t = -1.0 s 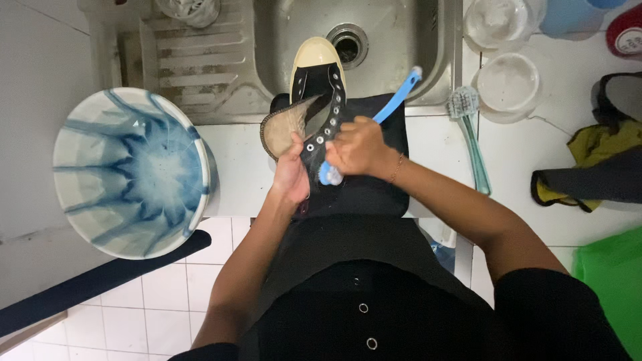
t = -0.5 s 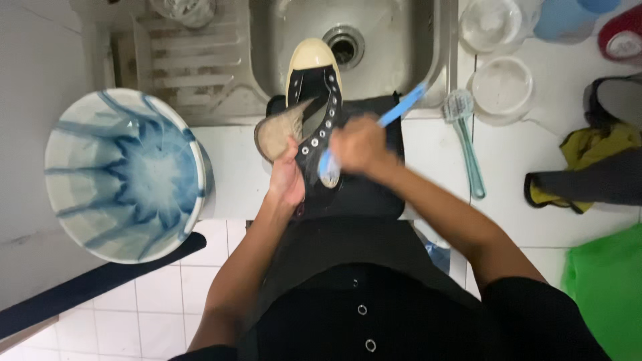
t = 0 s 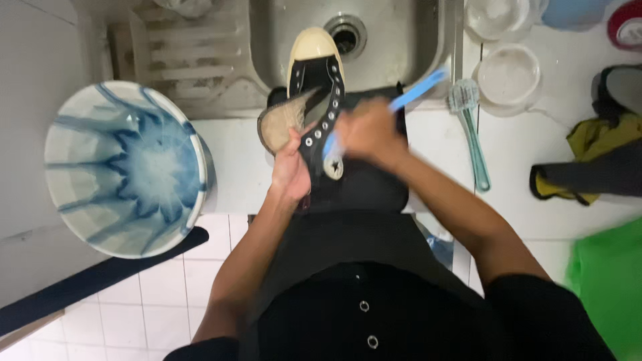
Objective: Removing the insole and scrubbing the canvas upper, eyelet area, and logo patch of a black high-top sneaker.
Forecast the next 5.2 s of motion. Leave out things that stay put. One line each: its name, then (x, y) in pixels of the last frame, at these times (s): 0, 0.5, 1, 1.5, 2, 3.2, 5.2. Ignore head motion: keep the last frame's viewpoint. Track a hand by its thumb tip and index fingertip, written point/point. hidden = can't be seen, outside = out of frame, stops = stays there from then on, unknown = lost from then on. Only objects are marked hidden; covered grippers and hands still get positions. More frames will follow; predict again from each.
black high-top sneaker: (315, 112) (312, 110) (314, 114) (316, 113) (315, 113) (312, 112) (298, 125)
blue long-handled scrub brush: (385, 110) (363, 82) (358, 121) (414, 78) (377, 123) (386, 157) hidden
left hand: (292, 129)/(321, 124) (293, 128)/(325, 125) (293, 127)/(325, 125) (331, 144)/(337, 135) (304, 129)/(328, 141) (305, 129)/(329, 137) (285, 146)/(295, 148)
right hand: (335, 123)/(352, 138) (309, 130)/(327, 139) (314, 161)/(336, 168) (364, 93)/(375, 115) (329, 153)/(349, 160) (350, 153)/(355, 168) (477, 47)/(475, 42)

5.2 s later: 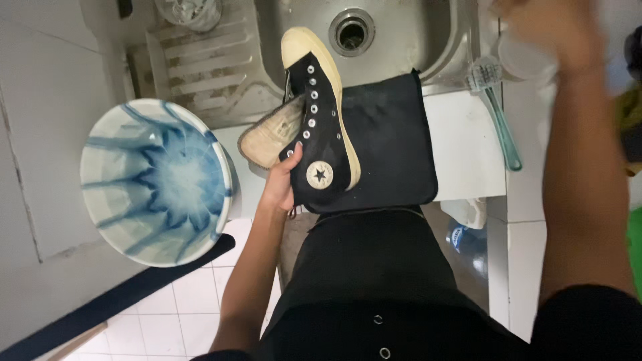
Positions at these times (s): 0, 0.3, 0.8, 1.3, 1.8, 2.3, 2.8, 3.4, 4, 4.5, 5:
black high-top sneaker: (316, 122) (323, 119) (324, 117) (321, 116) (301, 90) (306, 36) (317, 50) (325, 51) (324, 59) (336, 54) (323, 71)
blue long-handled scrub brush: hidden (376, 183) (397, 167) (383, 113) (429, 86) (385, 7) outside outside (384, 13) (409, 14) (448, 54)
left hand: (305, 144)/(315, 146) (312, 138)/(325, 143) (322, 129)/(335, 135) (339, 139)/(343, 140) (294, 80)/(285, 90) outside/(293, 26) (313, 7)/(309, 28) (315, 13)/(316, 32) (319, 25)/(316, 41) (326, 56)/(325, 74) (308, 91)/(312, 113)
right hand: (496, 21)/(493, 17) (363, 172)/(357, 159) (368, 162)/(362, 138) (348, 116)/(357, 117) (434, 54)/(403, 82) (323, 26)/(345, 49) (332, 18)/(358, 43) (316, 35)/(348, 52) (339, 51)/(361, 62) (357, 46)/(373, 62) (411, 35)/(416, 71)

